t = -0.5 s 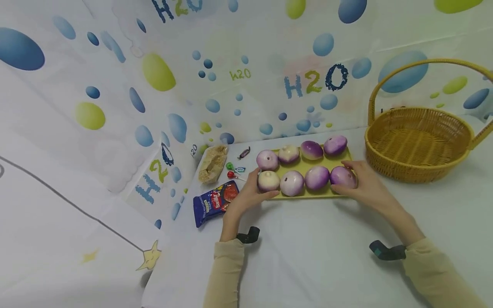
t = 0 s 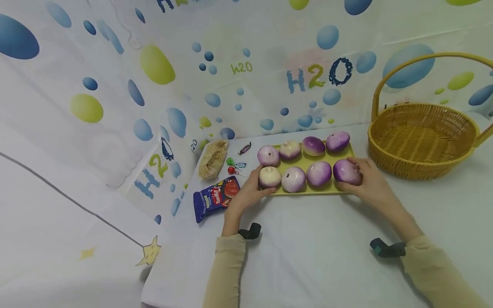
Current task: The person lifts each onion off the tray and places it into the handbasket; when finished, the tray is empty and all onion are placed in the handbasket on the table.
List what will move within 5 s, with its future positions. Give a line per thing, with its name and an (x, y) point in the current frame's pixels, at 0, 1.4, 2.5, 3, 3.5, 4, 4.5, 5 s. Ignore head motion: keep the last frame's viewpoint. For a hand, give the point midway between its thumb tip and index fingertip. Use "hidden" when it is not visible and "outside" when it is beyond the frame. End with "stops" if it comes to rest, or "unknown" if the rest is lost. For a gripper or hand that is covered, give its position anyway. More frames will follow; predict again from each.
purple onion: (347, 172) (388, 143) stops
purple onion: (319, 174) (319, 174) (357, 137) (405, 124) (403, 127) (438, 131) stops
pale purple onion: (293, 180) (293, 180) (293, 180) (293, 180) (293, 180) (293, 180) (292, 179) (327, 144)
right hand: (337, 172) (335, 144) (347, 136) (396, 120) (405, 116) (311, 151) (284, 178) (319, 143)

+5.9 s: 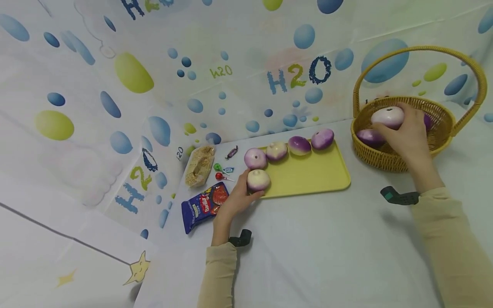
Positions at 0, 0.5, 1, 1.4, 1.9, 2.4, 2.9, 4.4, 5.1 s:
pale purple onion: (387, 118) (387, 115) (379, 124) stops
white-topped purple onion: (258, 181) (258, 181) (258, 181) (258, 181) (255, 179) (278, 167) (329, 131) (399, 137) (399, 137)
right hand: (383, 113) (383, 111) (307, 143) (247, 173) (242, 182) (264, 168) (320, 130) (333, 129) (310, 135)

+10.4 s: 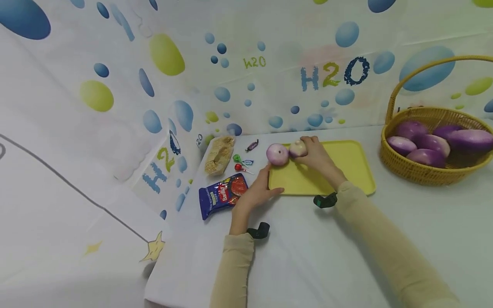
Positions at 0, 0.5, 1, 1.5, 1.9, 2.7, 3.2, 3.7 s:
white-topped purple onion: (298, 149) (341, 136) (431, 123) (466, 139) (463, 153) stops
pale purple onion: (277, 154) (277, 154) (277, 154) (277, 154) (277, 154) (277, 154) (279, 151) (358, 117)
right hand: (291, 149) (334, 134) (429, 118) (466, 124) (441, 116) (277, 151) (272, 149) (351, 114)

